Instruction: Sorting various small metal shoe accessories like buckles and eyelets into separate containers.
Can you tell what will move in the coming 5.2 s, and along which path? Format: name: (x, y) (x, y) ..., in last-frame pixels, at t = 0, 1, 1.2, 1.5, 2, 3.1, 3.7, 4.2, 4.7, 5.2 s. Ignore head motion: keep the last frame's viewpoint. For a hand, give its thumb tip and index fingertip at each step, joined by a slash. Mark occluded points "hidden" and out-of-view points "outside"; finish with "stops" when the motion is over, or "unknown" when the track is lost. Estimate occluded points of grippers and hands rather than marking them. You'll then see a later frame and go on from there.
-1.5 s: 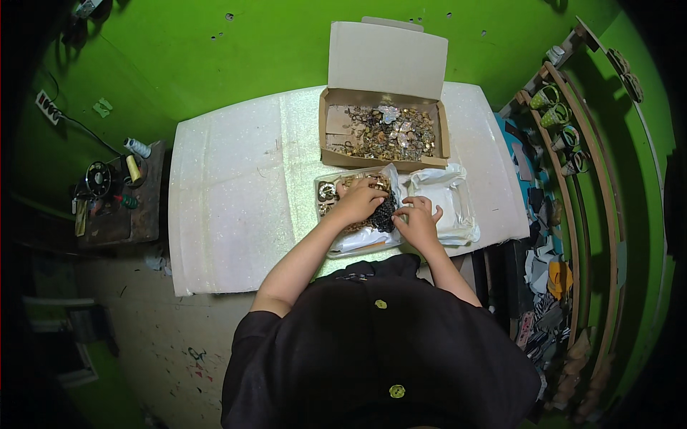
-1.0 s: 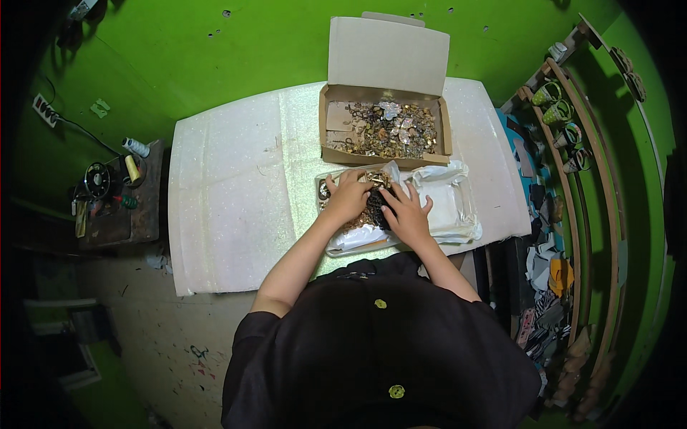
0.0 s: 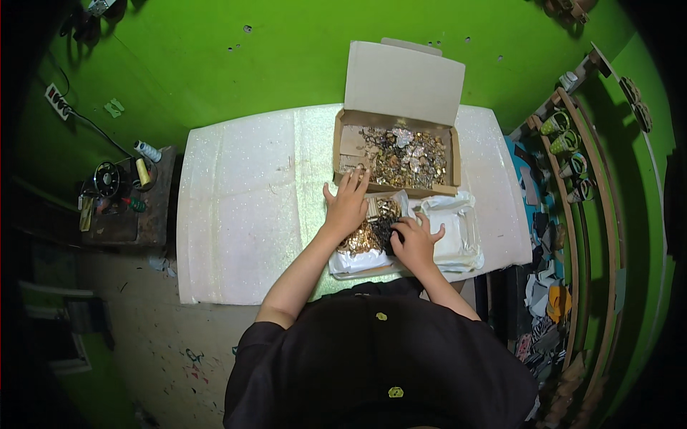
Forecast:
short black metal chain: hidden hidden hidden (410, 146) (397, 140) (372, 161) (373, 169) (372, 168) (378, 180) (379, 196)
short black metal chain: hidden hidden hidden hidden hidden (395, 163) (409, 145) (411, 147) (408, 201) (403, 221)
left hand: (365, 201)/(365, 173) (361, 209)/(365, 184) (362, 209)/(364, 183) (362, 210)/(364, 183) (379, 181)/(370, 152) (370, 166)/(367, 160) (372, 174)/(369, 170) (370, 170)/(368, 167) (374, 187)/(376, 178) (376, 201)/(376, 190)
right hand: (396, 237)/(395, 230) (405, 158)/(412, 159) (410, 156)/(419, 157) (411, 147)/(417, 148) (404, 139)/(407, 134) (398, 167)/(408, 163) (409, 148)/(413, 149) (415, 147)/(416, 145) (413, 197)/(415, 193) (407, 220)/(408, 216)

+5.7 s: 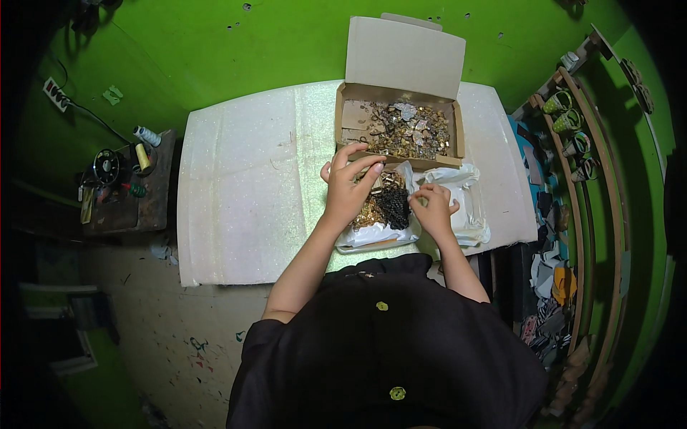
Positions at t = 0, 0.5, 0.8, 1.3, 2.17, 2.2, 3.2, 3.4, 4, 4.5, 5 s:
short black metal chain: (383, 165) (406, 181) (407, 188) (405, 200) hidden hidden hidden hidden hidden hidden hidden
black metal chain: hidden hidden hidden hidden hidden hidden (396, 137) (401, 130) (410, 118) (416, 147) (426, 162)
left hand: (382, 170)/(382, 161) (401, 185)/(403, 174) (400, 191)/(401, 181) (390, 191)/(390, 177) (386, 187)/(381, 157) (386, 186)/(381, 155) (384, 178)/(379, 154) (383, 180)/(378, 157) (381, 172)/(377, 157) (404, 174)/(388, 142) (405, 181)/(402, 175)
right hand: (410, 202)/(413, 199) (399, 200)/(403, 183) (405, 201)/(410, 196) (410, 204)/(415, 201) (416, 203)/(418, 191) (416, 201)/(418, 188) (397, 139)/(406, 138) (401, 129)/(407, 130) (418, 109)/(421, 109) (425, 132)/(429, 131) (444, 154)/(446, 154)

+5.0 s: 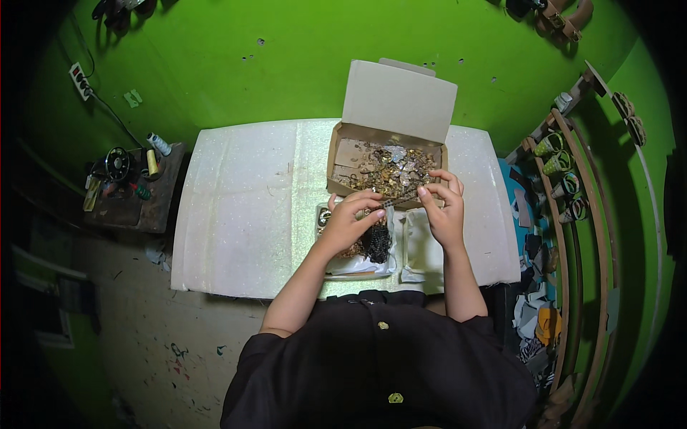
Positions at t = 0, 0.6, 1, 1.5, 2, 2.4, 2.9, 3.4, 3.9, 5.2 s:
black metal chain: (401, 199) (395, 210) (390, 223) (387, 223) (391, 229) (383, 232) (382, 235) hidden hidden hidden
small gold metal fitting: hidden hidden hidden (384, 220) (354, 204) (351, 202) (369, 207) (387, 220) hidden hidden
left hand: (382, 215)/(380, 211) (374, 219)/(371, 211) (383, 224)/(378, 218) (384, 225)/(380, 224) (355, 208)/(352, 204) (349, 208)/(347, 201) (366, 212)/(366, 206) (386, 226)/(386, 224) (384, 233)/(381, 221) (352, 228)/(337, 196)
right hand: (418, 192)/(421, 192) (416, 213)/(416, 208) (397, 236)/(403, 217) (392, 231)/(394, 225) (398, 226)/(398, 220) (390, 232)/(390, 225) (389, 237)/(386, 230) (412, 229)/(411, 218) (414, 230)/(414, 219) (349, 189)/(349, 181)

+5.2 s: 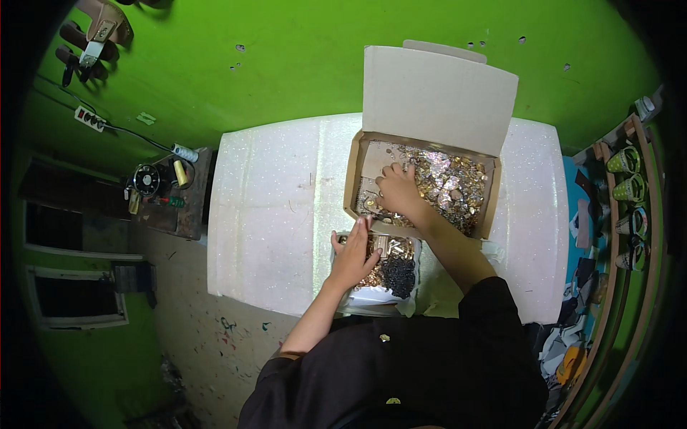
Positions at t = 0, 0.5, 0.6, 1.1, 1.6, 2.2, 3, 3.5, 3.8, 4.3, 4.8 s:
small dark metal link: hidden hidden hidden hidden (380, 182) (390, 213) (398, 261) hidden hidden hidden hidden
small dark metal link: hidden hidden hidden hidden (393, 192) (415, 233) (410, 270) hidden hidden hidden hidden
left hand: (378, 252)/(362, 218) (375, 236)/(371, 210) (376, 223)/(376, 204) (376, 218)/(376, 209) (380, 189)/(377, 184) (387, 218)/(381, 210) (395, 269)/(395, 256) (375, 225)/(355, 194) (360, 205)/(342, 176) (368, 197)/(365, 178) (370, 207)/(372, 200)
right hand: (381, 202)/(382, 191) (393, 186)/(394, 184) (399, 182)/(399, 180) (402, 208)/(395, 204) (402, 203)/(400, 202) (414, 241)/(418, 235) (411, 273)/(414, 271) (415, 238)/(417, 228) (388, 189)/(390, 186) (396, 185)/(397, 182) (409, 205)/(412, 203)

